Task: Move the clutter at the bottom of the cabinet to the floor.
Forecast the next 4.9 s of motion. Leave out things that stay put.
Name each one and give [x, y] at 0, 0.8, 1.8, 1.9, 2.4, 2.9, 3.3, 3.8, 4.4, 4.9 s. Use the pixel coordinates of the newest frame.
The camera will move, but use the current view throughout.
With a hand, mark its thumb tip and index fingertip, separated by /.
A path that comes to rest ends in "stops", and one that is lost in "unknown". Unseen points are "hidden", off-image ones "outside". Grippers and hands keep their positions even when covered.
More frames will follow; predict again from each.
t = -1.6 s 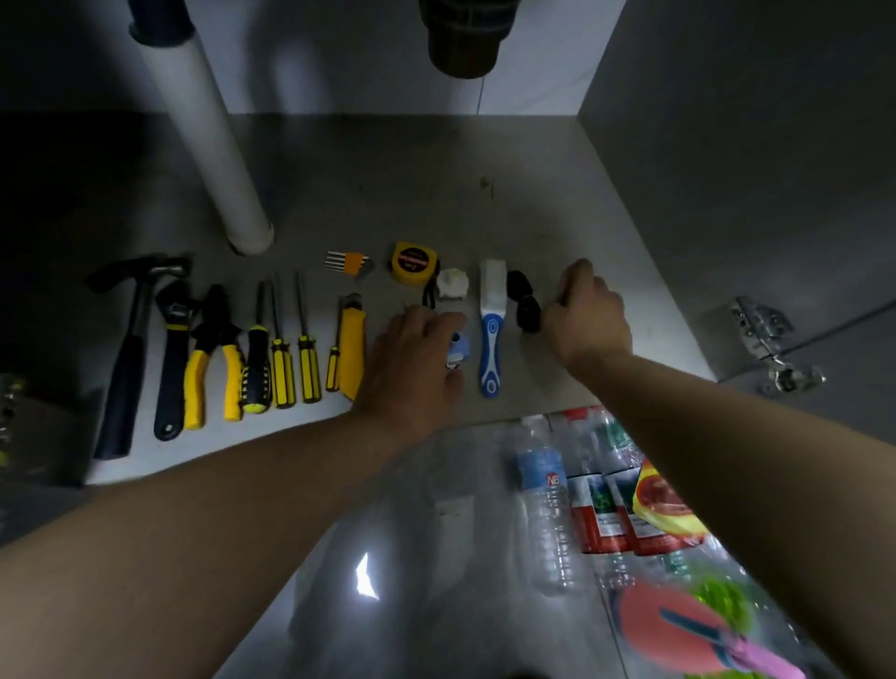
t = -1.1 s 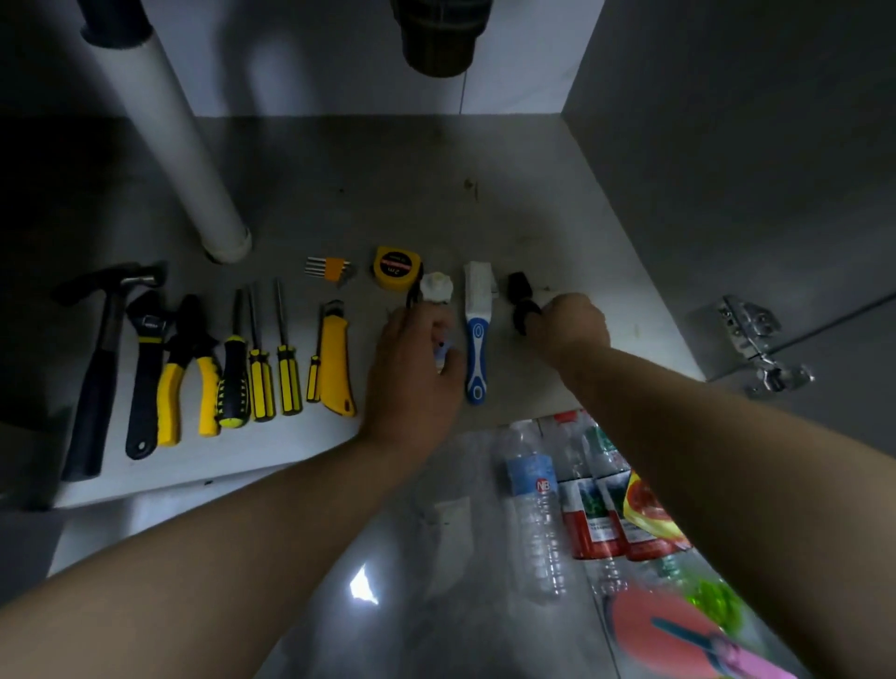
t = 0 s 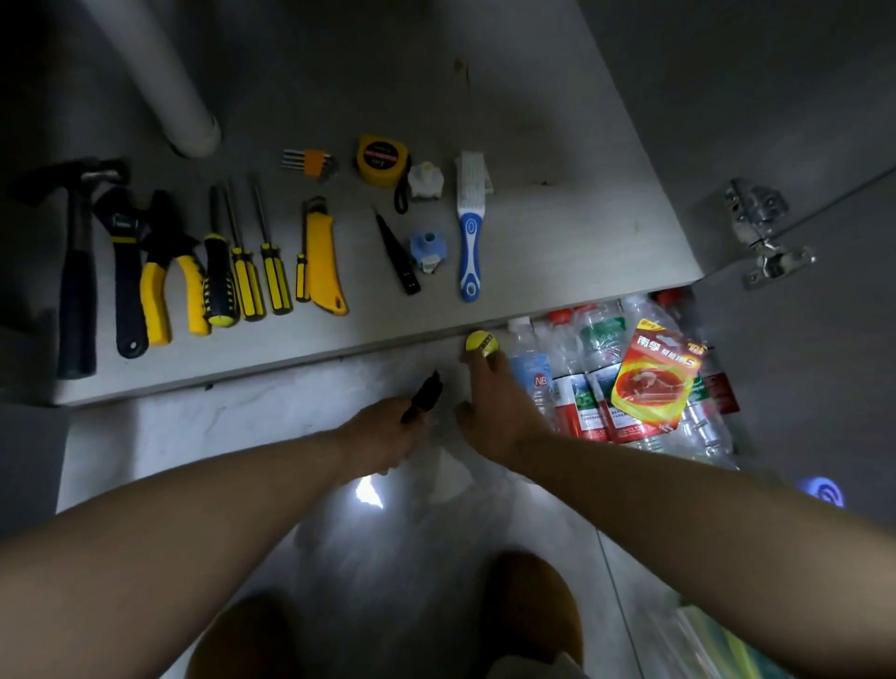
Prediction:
yellow-labelled tape roll: [482, 344] hidden [547, 527] [552, 522] [562, 502] stops
small black bundle: [423, 398] [518, 482] [612, 541] stops
blue and white brush: [470, 224] [470, 224] [470, 224] [470, 224] [470, 224] [470, 224] [470, 222] [508, 389] [470, 400] [462, 405]
blue plastic fitting: [428, 251] [428, 251] [428, 251] [428, 251] [428, 251] [428, 251] [432, 247] [440, 280] [414, 416] [383, 398]
left hand: [431, 413]/[424, 432] [468, 379]/[492, 347] [574, 561]/[562, 515] [570, 558]/[563, 505] [538, 528]/[542, 522] [468, 345]/[481, 341] [430, 279]/[450, 223] [442, 293]/[442, 270] [416, 431]/[423, 408] [385, 409]/[382, 386]
right hand: [459, 405]/[461, 354] [531, 474]/[531, 473] [578, 529]/[566, 540] [564, 536]/[559, 535] [562, 544]/[568, 549] [497, 380]/[489, 388] [452, 255]/[485, 242] [494, 429]/[513, 428] [475, 393]/[489, 383] [423, 180]/[421, 161]

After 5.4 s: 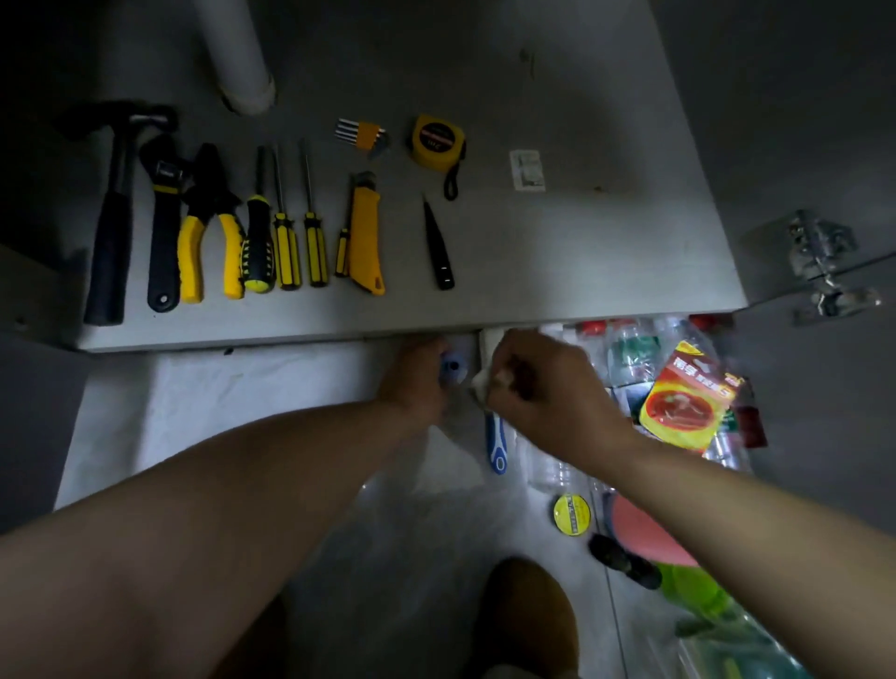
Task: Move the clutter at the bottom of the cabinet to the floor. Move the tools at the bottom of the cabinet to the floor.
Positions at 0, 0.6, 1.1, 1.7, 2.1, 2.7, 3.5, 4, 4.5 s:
blue and white brush: [496, 417] [495, 381] [511, 431] [594, 576] [588, 601] [585, 587] stops
blue plastic fitting: [452, 367] [484, 368] stops
white plastic fitting: [484, 384] [493, 418] stops
yellow tape measure: [437, 141] [437, 141] [437, 141] [437, 141] [437, 141] [437, 141] [434, 141] [497, 183] [429, 423]
hex key set in orange holder: [363, 134] [363, 134] [363, 134] [363, 134] [363, 134] [363, 134] [363, 134] [373, 138] [420, 193]
left hand: [448, 383]/[449, 358] [469, 435]/[442, 370] [466, 424]/[453, 343] [494, 429]/[491, 380] [501, 470]/[503, 444] [354, 362]/[372, 351] [266, 230]/[248, 185] [370, 159]/[381, 121] [422, 198]/[421, 206]
right hand: [493, 383]/[502, 380] [493, 417]/[507, 376] [502, 434]/[529, 372] [608, 616]/[613, 565] [622, 633]/[629, 568] [533, 453]/[536, 446] [425, 188]/[428, 117] [492, 191]/[497, 162] [436, 441]/[425, 389]

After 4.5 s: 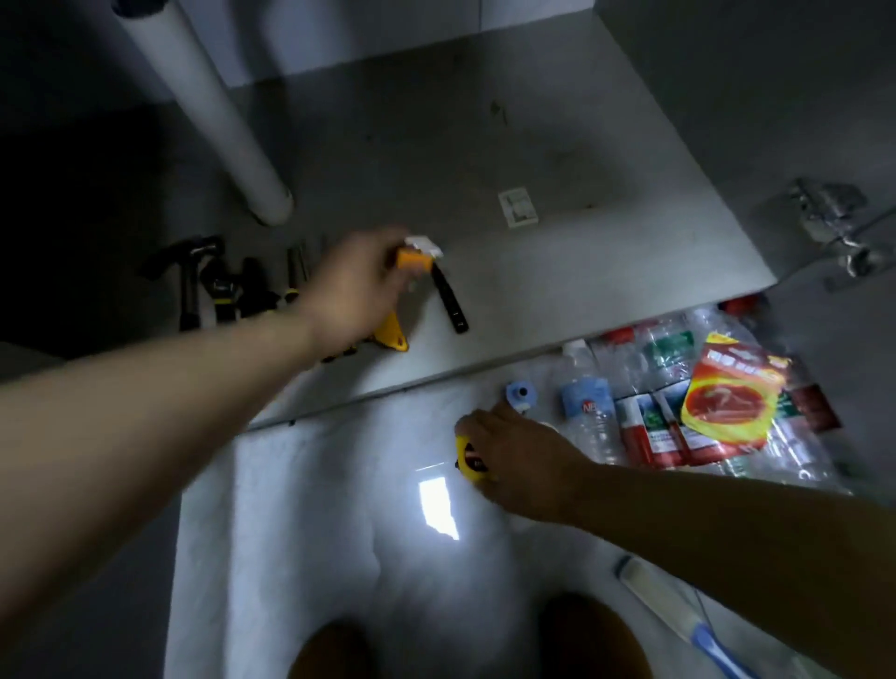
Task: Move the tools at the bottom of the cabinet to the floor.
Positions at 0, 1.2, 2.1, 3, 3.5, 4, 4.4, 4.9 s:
yellow tape measure: [470, 458] hidden [476, 401] stops
hex key set in orange holder: [416, 256] [345, 445] [337, 445] stops
yellow utility knife: [391, 332] [391, 332] [418, 474] [438, 469] stops
yellow-handled pliers: [255, 287] [255, 287] [253, 307] [390, 469] [400, 467] [384, 485] stops
black voltage tester pen: [448, 297] [448, 297] [448, 297] [448, 297] [433, 302] [491, 461] [472, 445] [485, 458]
screwdriver with thick black and yellow grip: [297, 323] [297, 323] [297, 323] [297, 323] [297, 323] [297, 323] [286, 316] [333, 504]
left hand: [418, 261]/[418, 267] [332, 489]/[341, 447] [283, 328]/[244, 322] [398, 516]/[384, 455] [415, 490]/[384, 460] [301, 342]/[282, 337] [309, 327]/[303, 342] [360, 524]/[345, 501]
right hand: [480, 475]/[460, 427] [441, 433]/[408, 412] [434, 504]/[449, 488] [470, 331]/[470, 331] [451, 323]/[459, 309] [501, 483]/[509, 468] [479, 450]/[490, 451] [390, 314]/[395, 303]

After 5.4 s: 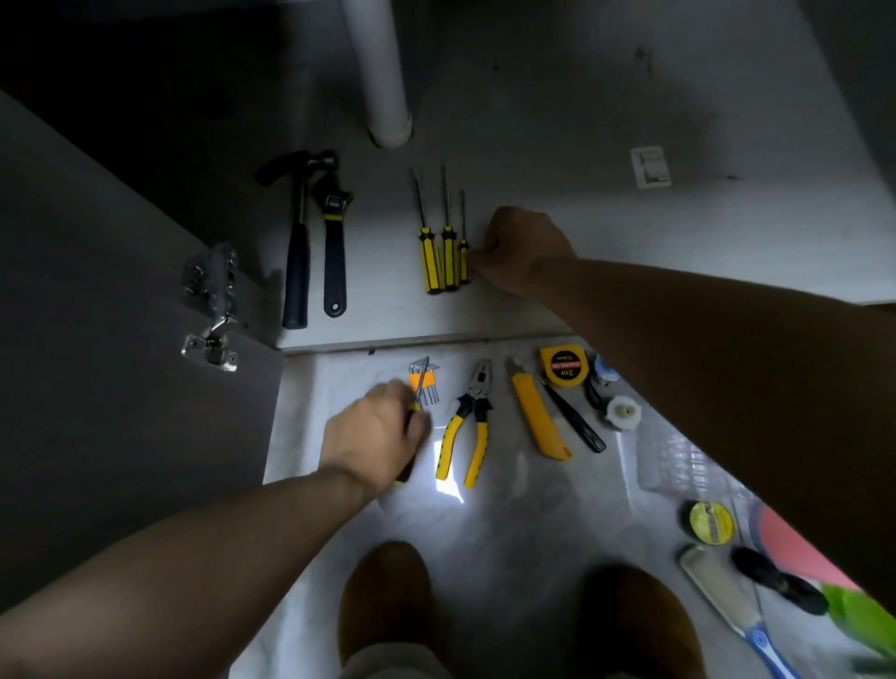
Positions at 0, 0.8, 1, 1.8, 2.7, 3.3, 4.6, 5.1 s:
screwdriver with thick black and yellow grip: [413, 420] [401, 439] stops
small yellow screwdriver: [463, 253] [511, 391] [532, 442] [632, 504] [623, 493] stops
yellow striped screwdriver: [428, 251] [427, 272] [465, 401] [514, 470] stops
yellow striped screwdriver: [449, 248] [449, 248] [449, 248] [449, 248] [492, 323] [641, 491] hidden [653, 461]
adjustable wrench: [333, 246] [333, 246] [333, 246] [333, 246] [356, 264] [442, 447] [432, 442] [432, 442]
black-handled claw hammer: [297, 238] [297, 238] [297, 238] [297, 238] [297, 238] [297, 238] [298, 236] [344, 266]
left hand: [424, 412]/[406, 406] [433, 293]/[418, 262] [468, 419]/[460, 392] [489, 418]/[491, 413] [365, 295]/[332, 273] [438, 455]/[449, 452] [352, 294]/[322, 244] [364, 314]/[364, 300]
right hand: [466, 249]/[489, 244] [521, 412]/[531, 402] [545, 473]/[550, 460] [596, 468]/[605, 465] [508, 346]/[507, 310] [643, 523]/[660, 500] [549, 448]/[566, 442] [444, 322]/[440, 327]

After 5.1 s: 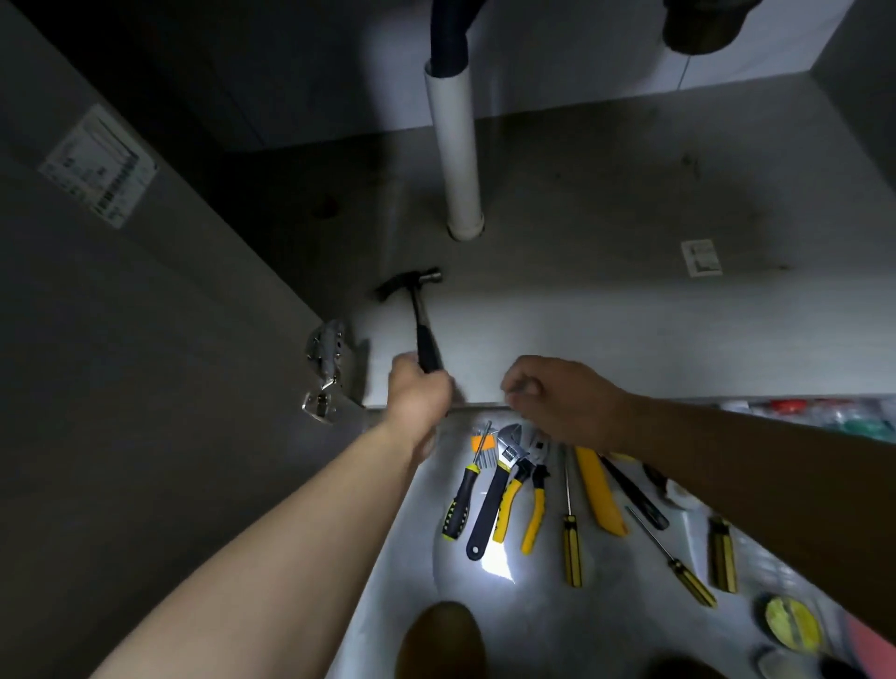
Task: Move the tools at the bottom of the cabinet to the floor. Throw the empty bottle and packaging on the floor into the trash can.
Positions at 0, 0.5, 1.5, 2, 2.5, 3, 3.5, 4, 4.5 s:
black-handled claw hammer: [426, 340] [562, 480] [396, 493] [501, 620] stops
red and yellow battery packaging: outside outside outside outside outside outside [772, 395] [725, 382] outside
empty bottle with red cap and red label: [882, 517] [882, 517] [882, 517] [882, 517] [882, 517] [882, 517] [893, 514] [885, 498] outside
left hand: [439, 381]/[438, 368] [483, 475]/[495, 494] [397, 496]/[393, 460] [595, 488]/[597, 502] outside [843, 473]/[841, 488] [839, 404]/[798, 385] [781, 386]/[747, 373] outside
right hand: [511, 392]/[507, 397] [540, 458]/[546, 476] [562, 528]/[548, 524] [827, 521]/[818, 525] outside outside outside [865, 489]/outside outside

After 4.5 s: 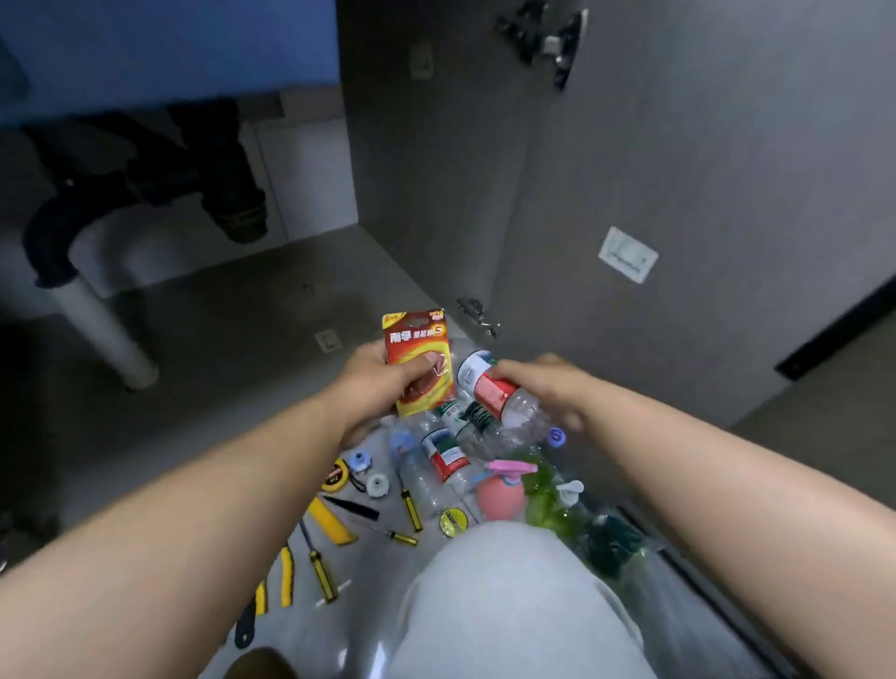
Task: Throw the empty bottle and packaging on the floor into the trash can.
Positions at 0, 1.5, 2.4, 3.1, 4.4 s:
red and yellow battery packaging: [419, 361] [779, 620] outside stops
empty bottle with red cap and red label: [491, 388] outside outside stops
empty bottle with blue label: [416, 469] [416, 469] [416, 469] [410, 454] [490, 369]
empty bottle with dark green label: [480, 419] [480, 419] [480, 419] [491, 413] [557, 382]
left hand: [437, 359]/[433, 355] outside/[870, 650] [762, 576]/[748, 591] [428, 467]/[408, 459] [528, 410]/[506, 365]
right hand: [486, 374]/[501, 389] outside outside [493, 422]/[500, 403] [575, 415]/[559, 360]

